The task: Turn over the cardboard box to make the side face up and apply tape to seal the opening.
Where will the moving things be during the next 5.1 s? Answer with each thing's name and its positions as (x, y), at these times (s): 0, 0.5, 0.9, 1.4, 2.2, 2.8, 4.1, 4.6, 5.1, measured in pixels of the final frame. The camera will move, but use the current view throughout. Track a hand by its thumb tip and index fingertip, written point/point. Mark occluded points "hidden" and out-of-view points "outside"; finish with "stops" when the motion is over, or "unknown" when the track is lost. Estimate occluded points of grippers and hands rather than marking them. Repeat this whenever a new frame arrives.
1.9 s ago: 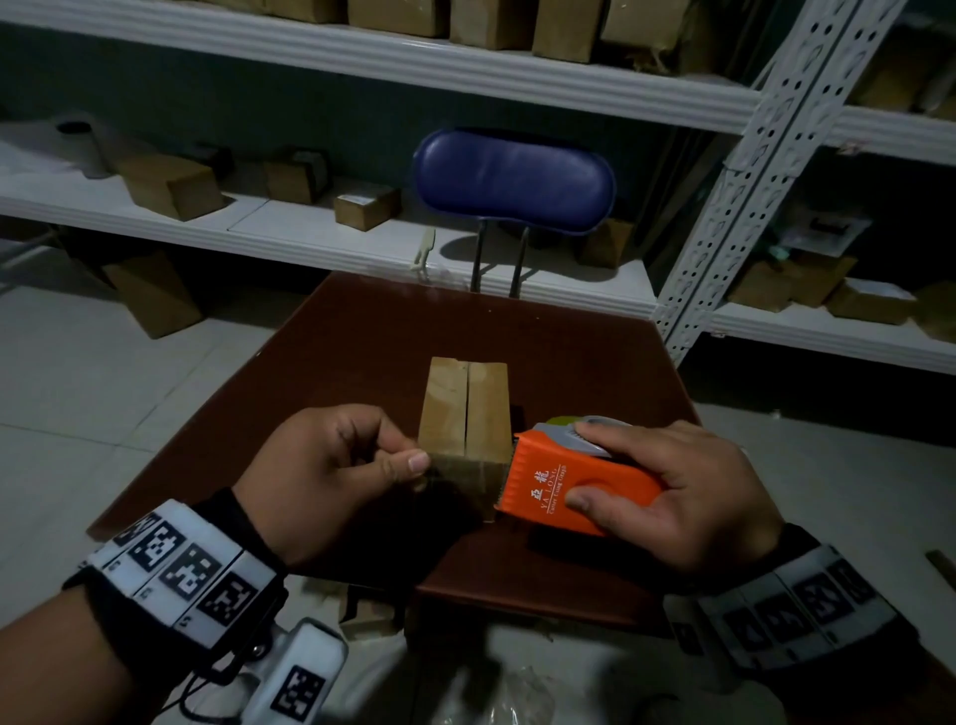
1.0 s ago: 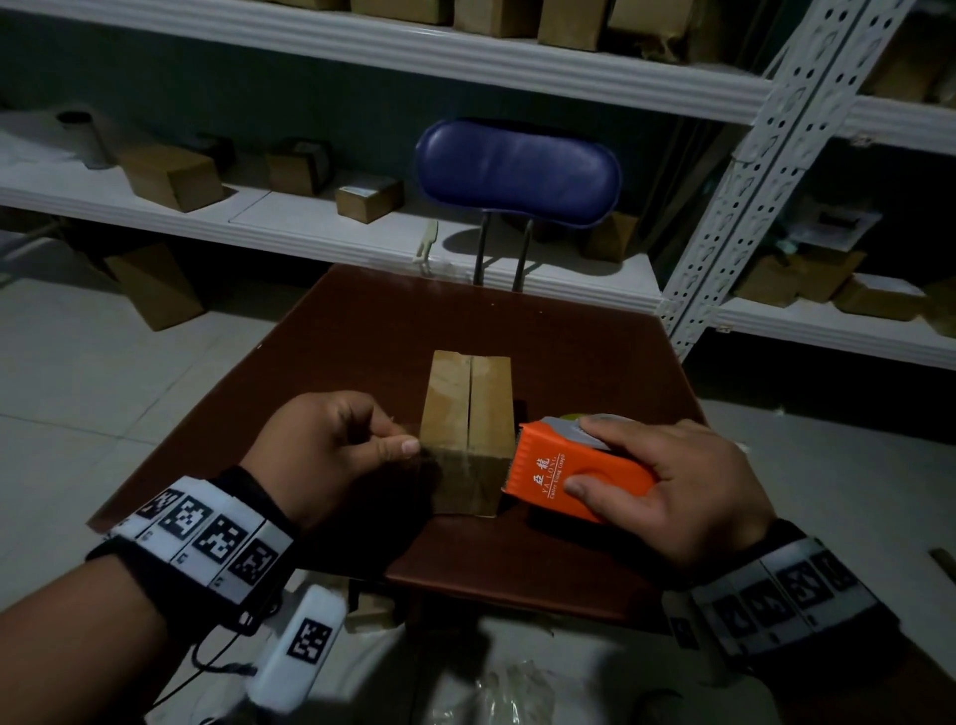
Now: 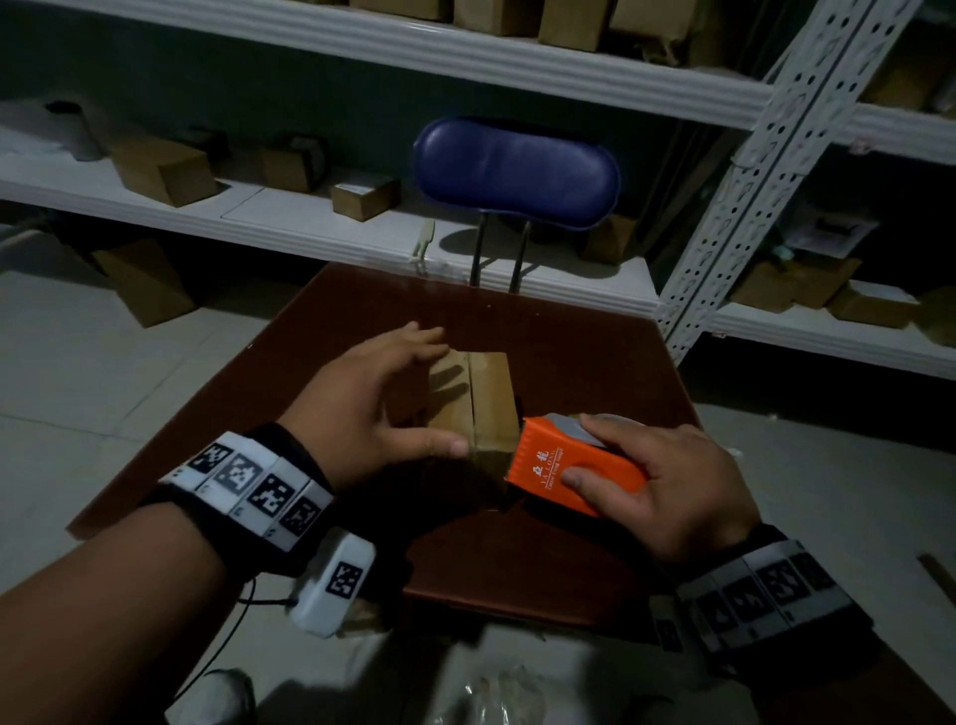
orange tape dispenser with tape roll: (589, 466) (589, 459) (592, 459) (598, 457) (622, 457) (630, 458) (633, 460) (638, 460) (617, 462)
left hand: (463, 454)/(452, 349) (494, 463)/(480, 419) (501, 469)/(477, 423) (493, 463)/(476, 425) (497, 468)/(478, 437) (499, 471)/(479, 434) (494, 463)/(475, 433) stops
right hand: (568, 477)/(579, 419) (570, 477)/(580, 422) (572, 482)/(582, 425) (578, 473)/(578, 413) (595, 478)/(594, 416) (608, 479)/(603, 416) (606, 480)/(607, 418) (606, 473)/(612, 418) (576, 454)/(596, 420)

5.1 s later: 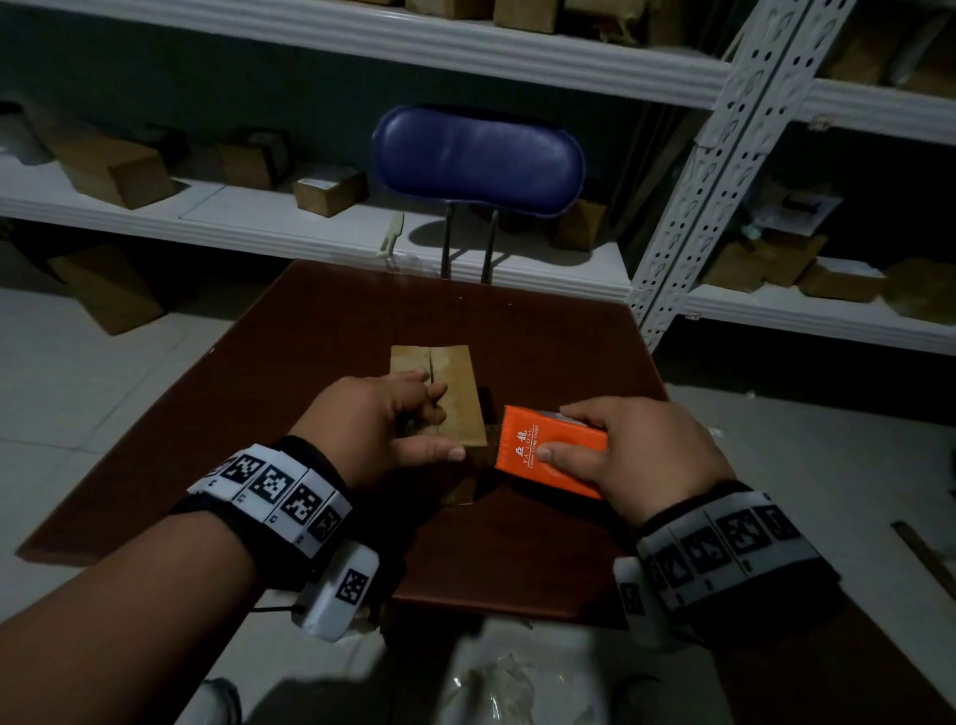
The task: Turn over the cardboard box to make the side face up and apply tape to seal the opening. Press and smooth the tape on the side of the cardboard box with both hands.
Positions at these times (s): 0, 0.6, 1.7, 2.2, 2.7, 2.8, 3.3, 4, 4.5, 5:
small brown cardboard box: (438, 422) (437, 425) (433, 424) (432, 428) (429, 429) (430, 430) (425, 431) (430, 429) (412, 432) (422, 433)
orange tape dispenser with tape roll: (577, 451) (625, 465) (588, 459) stops
left hand: (453, 460)/(438, 428) (449, 468)/(438, 436) (435, 492)/(429, 337) (380, 471)/(365, 442) (380, 449)/(364, 458) (377, 448)/(364, 457) (369, 455)/(359, 459) (379, 472)/(359, 470) (435, 489)/(371, 389) (397, 477)/(386, 394)
right hand: (537, 445)/(559, 410) (577, 455)/(615, 448) (461, 452)/(481, 420) (473, 464)/(485, 447) (483, 444)/(488, 455) (483, 443)/(487, 459) (476, 458)/(482, 454) (481, 465)/(491, 477) (461, 471)/(472, 478) (468, 472)/(479, 478)

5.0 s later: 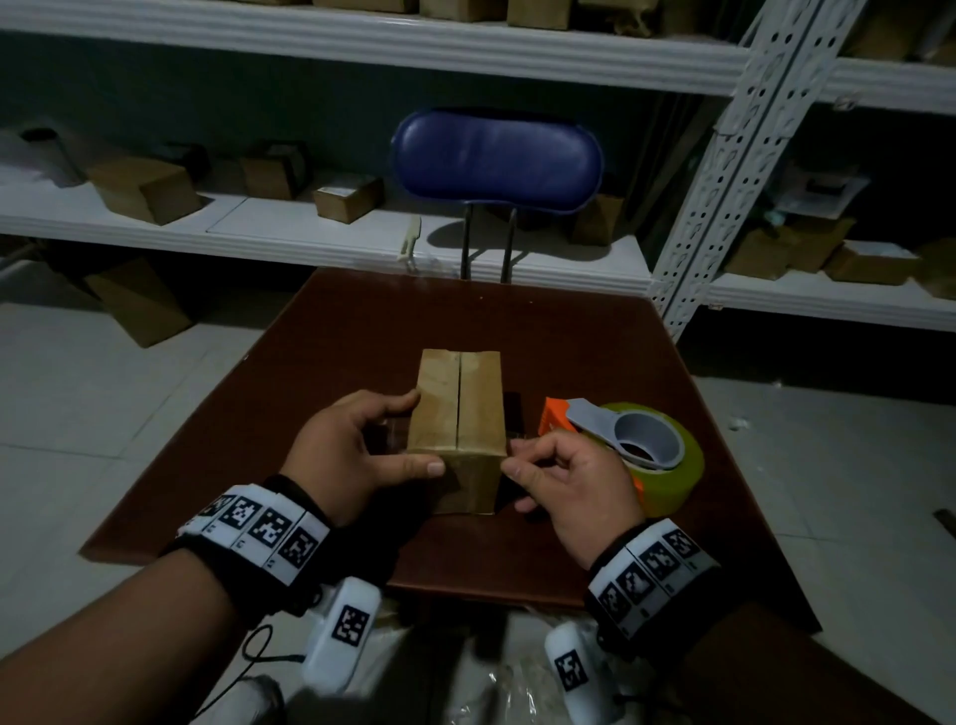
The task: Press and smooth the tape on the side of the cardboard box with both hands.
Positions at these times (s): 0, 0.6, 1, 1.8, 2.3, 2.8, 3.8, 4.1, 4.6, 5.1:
left hand: (438, 472)/(421, 392) (447, 473)/(423, 402) (429, 468)/(415, 422) (413, 447)/(405, 447) (416, 444)/(418, 450) (418, 442)/(424, 441) (413, 438)/(418, 431) (420, 440)/(429, 436) (438, 454)/(430, 448) (450, 446)/(438, 451)
right hand: (505, 466)/(517, 472) (490, 460)/(524, 407) (517, 457)/(521, 439) (514, 443)/(513, 444) (528, 432)/(523, 421) (524, 449)/(515, 434) (515, 449)/(514, 434) (497, 453)/(508, 437) (499, 444)/(498, 442) (503, 433)/(500, 450)

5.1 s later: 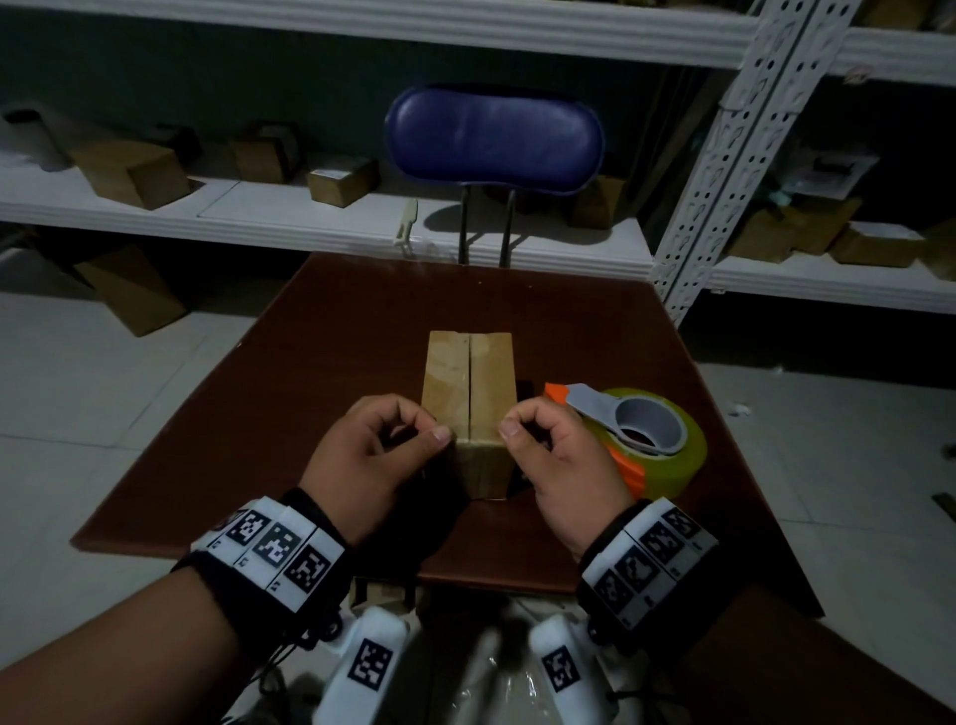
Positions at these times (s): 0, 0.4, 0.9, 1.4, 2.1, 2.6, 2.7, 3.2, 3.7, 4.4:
left hand: (447, 432)/(435, 437) (448, 417)/(415, 414) (445, 410)/(417, 380) (458, 380)/(444, 375) (440, 398)/(455, 392) (452, 379)/(456, 384) (452, 385)/(448, 380) (452, 386)/(442, 380) (467, 394)/(452, 383) (477, 443)/(456, 396)
right hand: (501, 419)/(499, 436) (497, 411)/(497, 418) (497, 403)/(510, 371) (486, 389)/(474, 386) (495, 398)/(476, 381) (482, 392)/(473, 387) (469, 404)/(472, 395) (507, 387)/(486, 385) (495, 400)/(485, 377) (485, 439)/(507, 376)

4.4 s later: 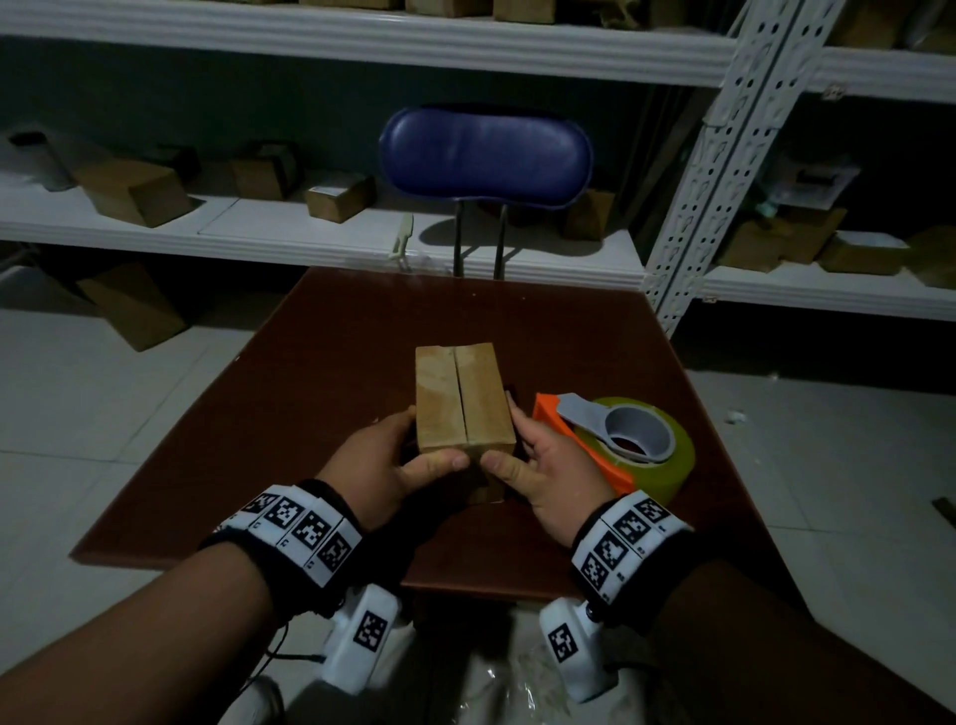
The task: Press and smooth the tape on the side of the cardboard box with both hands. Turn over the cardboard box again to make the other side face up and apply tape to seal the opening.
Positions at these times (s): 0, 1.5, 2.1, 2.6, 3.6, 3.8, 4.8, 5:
orange tape dispenser with tape roll: (615, 447) (615, 447) (615, 447) (615, 447) (610, 438) (612, 438) (575, 398) (564, 406)
left hand: (467, 453)/(447, 407) (411, 393)/(373, 398) (409, 392)/(380, 363) (420, 412)/(421, 386) (420, 398)/(421, 381) (420, 399)/(420, 385) (417, 386)/(410, 373) (410, 367)/(410, 344)
right hand: (476, 448)/(498, 386) (505, 424)/(522, 397) (473, 448)/(519, 393) (480, 437)/(504, 439) (554, 446)/(594, 401) (559, 450)/(595, 389) (562, 388)/(565, 340) (556, 406)/(560, 347)

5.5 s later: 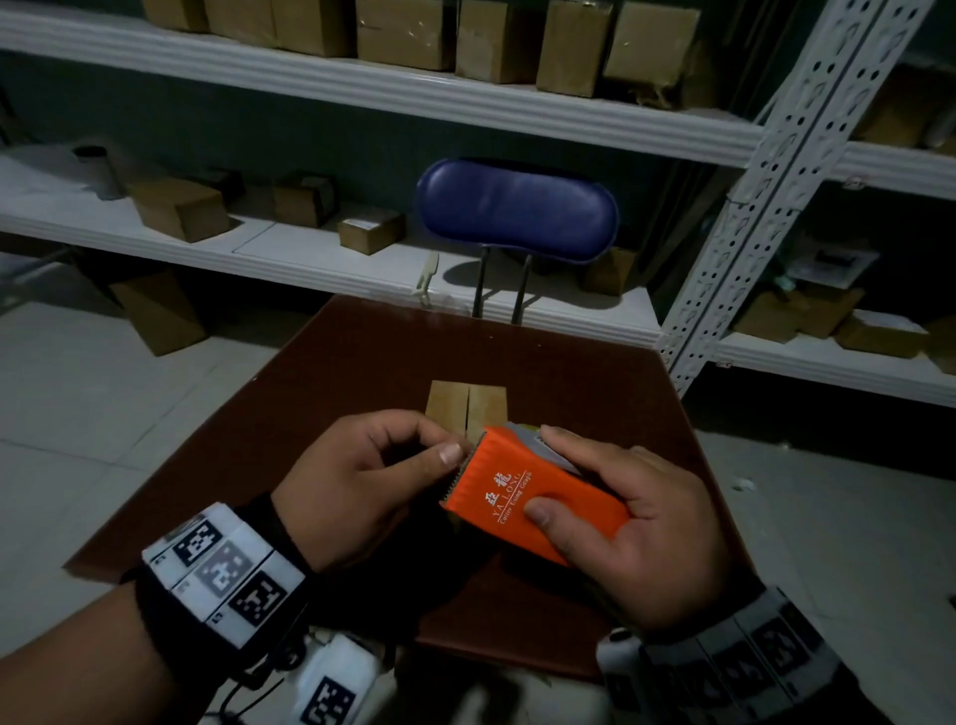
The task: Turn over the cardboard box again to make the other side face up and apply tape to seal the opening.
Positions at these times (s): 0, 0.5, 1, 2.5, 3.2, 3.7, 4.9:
orange tape dispenser with tape roll: (544, 496) (545, 489) (564, 491) (568, 505) (574, 506) (592, 505) (596, 510)
left hand: (457, 448)/(459, 460) (455, 453)/(452, 462) (445, 458)/(443, 465) (432, 481)/(417, 486) (428, 482)/(413, 486) (409, 477)/(395, 481) (403, 480)/(396, 466)
right hand: (539, 509)/(545, 420) (536, 506)/(541, 426) (551, 518)/(558, 430) (556, 531)/(553, 453) (565, 532)/(561, 454) (586, 527)/(584, 455) (591, 533)/(588, 457)

